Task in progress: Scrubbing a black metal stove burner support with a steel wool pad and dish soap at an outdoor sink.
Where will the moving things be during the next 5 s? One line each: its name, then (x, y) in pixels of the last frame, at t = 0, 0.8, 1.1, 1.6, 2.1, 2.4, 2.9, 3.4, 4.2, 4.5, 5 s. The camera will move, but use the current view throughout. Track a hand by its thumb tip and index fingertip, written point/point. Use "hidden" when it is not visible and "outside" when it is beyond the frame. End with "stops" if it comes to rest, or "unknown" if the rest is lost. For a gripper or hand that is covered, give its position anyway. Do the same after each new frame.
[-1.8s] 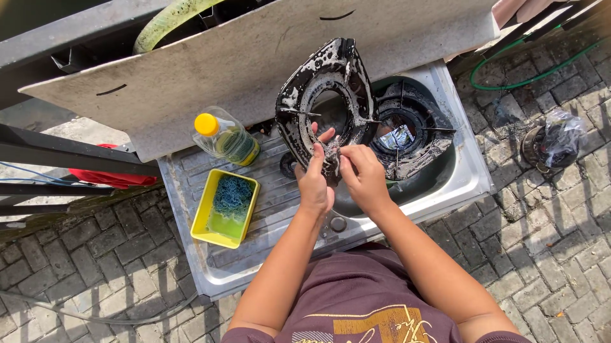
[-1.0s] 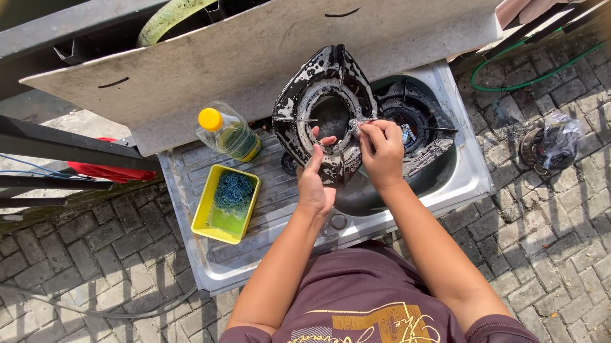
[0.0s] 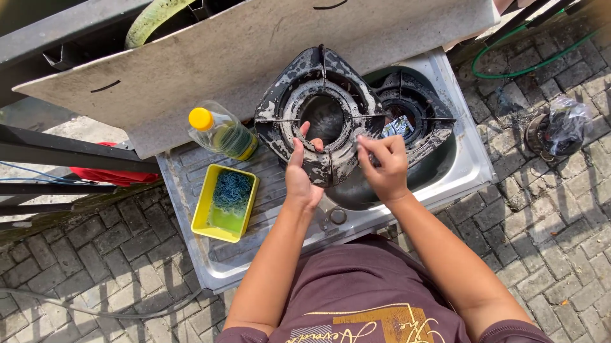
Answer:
black metal burner support: (321, 116) (307, 113) (320, 114) (316, 117) (317, 120) (312, 119) (362, 126) (347, 116) (343, 155) (350, 145) (346, 123)
grey steel wool pad: (364, 142) (351, 150) (342, 145) (356, 142) (347, 152) (410, 111) (418, 147) (337, 161) (347, 111) (368, 89) (333, 128)
left hand: (292, 140)/(304, 124) (292, 141)/(295, 125) (294, 143)/(307, 131) (290, 146)/(304, 135) (289, 146)/(307, 140) (293, 144)/(305, 141) (307, 139)/(301, 133) (304, 131)/(324, 119) (326, 140)/(340, 150) (323, 136)/(343, 149) (314, 127)/(343, 122)
right hand: (360, 147)/(360, 138) (336, 158)/(346, 144) (337, 155)/(337, 145) (363, 142)/(362, 128) (348, 158)/(345, 146) (412, 114)/(414, 107) (390, 140)/(409, 125) (343, 175)/(344, 153) (364, 115)/(355, 106) (377, 109)/(367, 100) (326, 152)/(325, 136)

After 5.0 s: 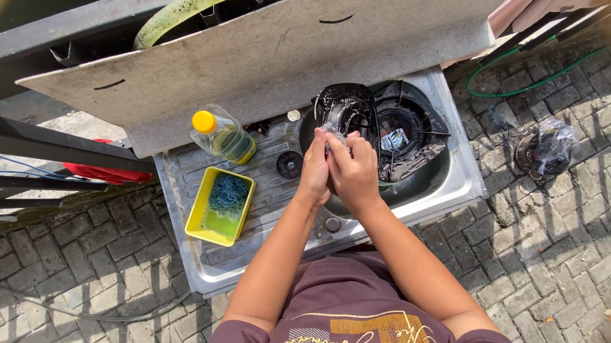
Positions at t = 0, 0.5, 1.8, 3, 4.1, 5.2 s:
black metal burner support: (347, 129) (353, 117) (387, 115) (407, 117) stops
grey steel wool pad: (334, 132) (409, 126) (373, 141) (339, 152) (328, 155) (319, 159)
small round burner cap: hidden hidden hidden (333, 162) (323, 150) (315, 155)
left hand: (316, 130)/(343, 128) (292, 107)/(330, 104) (328, 180)/(313, 167) (326, 141)/(344, 136) (323, 139)/(341, 132) (318, 145)/(338, 142)
right hand: (326, 155)/(326, 139) (407, 133)/(417, 121) (363, 150)/(371, 139) (339, 155)/(338, 144) (324, 154)/(327, 148) (314, 168)/(316, 161)

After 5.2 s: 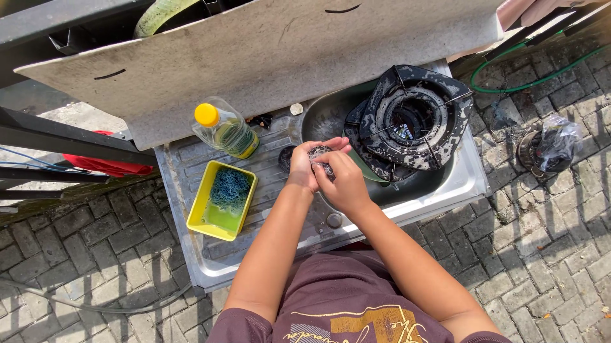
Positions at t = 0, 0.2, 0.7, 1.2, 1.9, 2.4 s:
grey steel wool pad: (322, 159) (352, 158) (327, 164) (343, 172) (334, 154) (298, 163)
small round burner cap: (317, 153) (308, 159) (319, 150) (324, 153) (329, 170) (265, 184)
left hand: (320, 144)/(341, 141) (303, 143)/(311, 147) (311, 132)/(339, 139) (313, 133)/(333, 128) (318, 148)/(334, 142) (252, 167)/(269, 164)
right hand: (317, 168)/(319, 162) (354, 152)/(352, 151) (318, 167)/(316, 154) (335, 169)/(337, 160) (331, 152)/(334, 146) (306, 160)/(300, 161)

